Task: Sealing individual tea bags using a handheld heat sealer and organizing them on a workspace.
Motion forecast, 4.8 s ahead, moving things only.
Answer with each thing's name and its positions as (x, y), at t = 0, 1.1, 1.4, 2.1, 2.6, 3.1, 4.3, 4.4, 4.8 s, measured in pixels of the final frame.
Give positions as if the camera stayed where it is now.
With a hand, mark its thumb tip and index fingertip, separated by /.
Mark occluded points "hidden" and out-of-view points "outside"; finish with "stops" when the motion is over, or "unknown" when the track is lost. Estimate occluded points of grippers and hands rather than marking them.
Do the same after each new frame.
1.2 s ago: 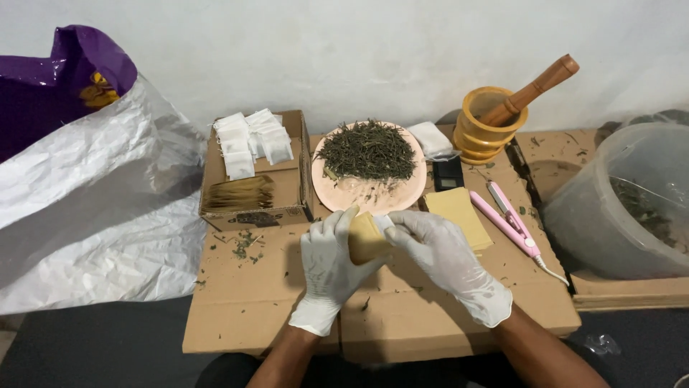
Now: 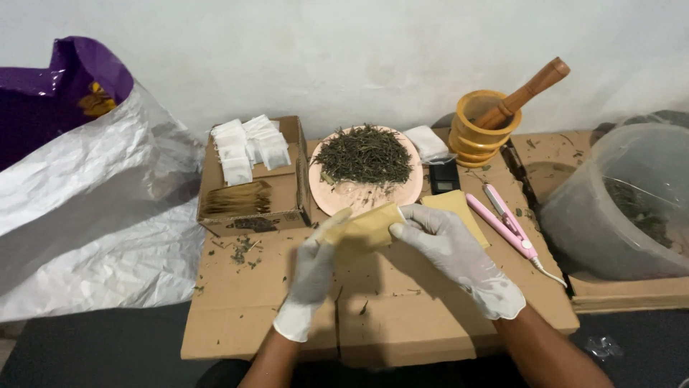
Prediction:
tan paper pouch: (364, 230) (360, 247) (359, 249) (358, 246) (329, 236) (340, 241) (359, 250) stops
left hand: (339, 224)/(347, 206) (350, 239)/(367, 238) (352, 257)/(372, 233) (353, 257)/(365, 228) (320, 243)/(330, 249) (313, 248)/(356, 233) (359, 261)/(361, 249) (359, 261)/(362, 252) (359, 254)/(359, 254)
right hand: (388, 225)/(379, 221) (374, 264)/(355, 259) (383, 261)/(355, 258) (381, 253)/(354, 246) (405, 209)/(407, 190) (355, 255)/(346, 254) (375, 256)/(361, 237) (374, 260)/(362, 241) (375, 259)/(369, 241)

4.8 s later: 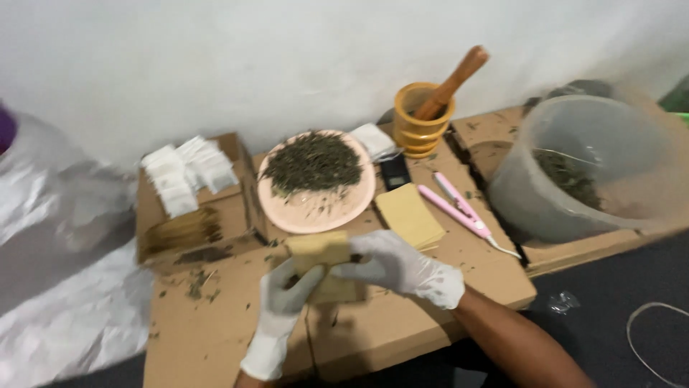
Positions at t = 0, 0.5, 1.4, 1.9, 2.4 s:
tan paper pouch: (324, 266) (327, 275) (331, 287) (333, 272) (298, 248)
left hand: (320, 268)/(321, 268) (329, 271)/(324, 260) (317, 265)/(315, 256) (326, 269)/(325, 260) (292, 257)/(293, 252)
right hand: (334, 274)/(326, 255) (320, 273)/(325, 271) (328, 266)/(332, 269) (340, 245)/(338, 244) (440, 204)/(458, 176)

